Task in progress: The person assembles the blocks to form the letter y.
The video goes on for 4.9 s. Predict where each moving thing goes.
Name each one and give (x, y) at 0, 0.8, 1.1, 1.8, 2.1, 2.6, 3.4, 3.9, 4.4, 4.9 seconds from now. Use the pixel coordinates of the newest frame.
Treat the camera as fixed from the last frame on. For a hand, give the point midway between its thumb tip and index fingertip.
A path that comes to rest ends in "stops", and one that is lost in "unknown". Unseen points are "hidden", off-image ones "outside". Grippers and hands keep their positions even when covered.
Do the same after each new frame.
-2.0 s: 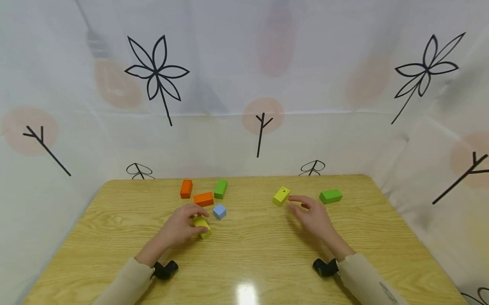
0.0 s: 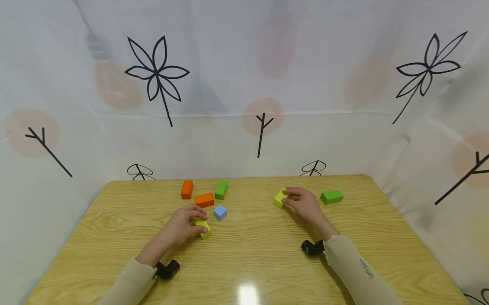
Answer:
yellow block with a dark dot: (281, 197) (276, 203) (273, 206) stops
left hand: (215, 227) (215, 226) (215, 226) (215, 226) (215, 227) (215, 220) (225, 210) (229, 211) (230, 214) (231, 216)
right hand: (290, 198) (282, 202) (278, 204) stops

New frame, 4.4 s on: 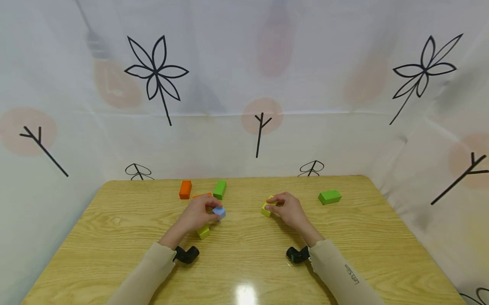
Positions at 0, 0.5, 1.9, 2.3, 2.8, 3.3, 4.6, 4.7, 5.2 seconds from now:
light blue cube: (219, 213) (220, 214) (261, 218) stops
left hand: (228, 214) (229, 215) (272, 221) stops
right hand: (274, 206) (274, 206) (274, 206) (274, 205) (274, 206) (277, 205) (291, 195) (294, 194) (314, 190)

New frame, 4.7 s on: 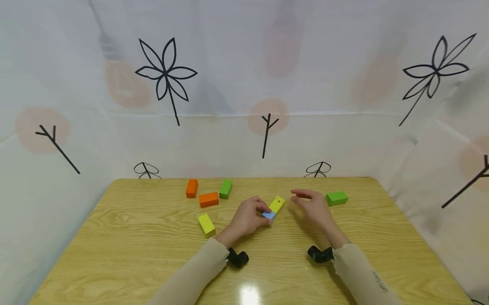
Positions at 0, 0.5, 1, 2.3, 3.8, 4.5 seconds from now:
green rectangular block: (337, 198) (337, 198) (337, 198) (336, 199) (330, 199) (307, 198)
right hand: (300, 195) (321, 191) (340, 192) (341, 200) (336, 198) (314, 198)

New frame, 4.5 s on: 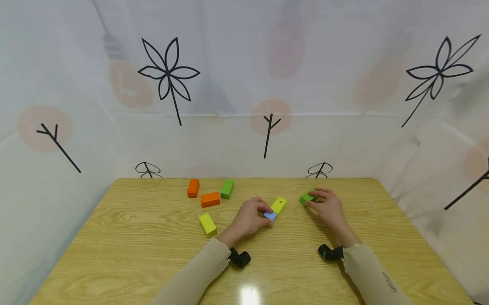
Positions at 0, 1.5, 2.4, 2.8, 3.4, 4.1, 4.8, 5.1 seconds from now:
green rectangular block: (309, 198) (288, 196) stops
left hand: (281, 219) (281, 219) (281, 219) (281, 220) (281, 219) (280, 219) (264, 206) (250, 207)
right hand: (315, 199) (297, 196) stops

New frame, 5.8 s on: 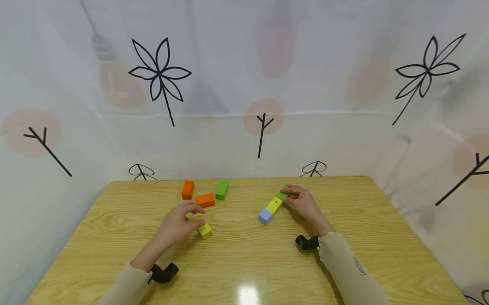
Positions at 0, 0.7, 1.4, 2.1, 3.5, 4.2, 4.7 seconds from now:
plain yellow block: (203, 227) (203, 227) (203, 227) (204, 227) (225, 214) (243, 207) (251, 205)
left hand: (212, 220) (209, 231) (209, 233) (209, 234) (231, 220) (251, 212) (258, 210)

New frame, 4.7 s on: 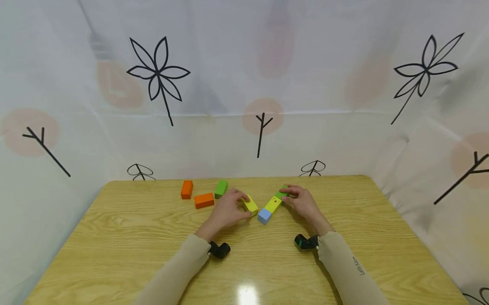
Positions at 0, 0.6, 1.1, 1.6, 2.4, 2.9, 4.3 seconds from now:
left hand: (257, 210) (260, 210) (262, 210) (262, 210) (252, 199) (238, 188) (233, 191)

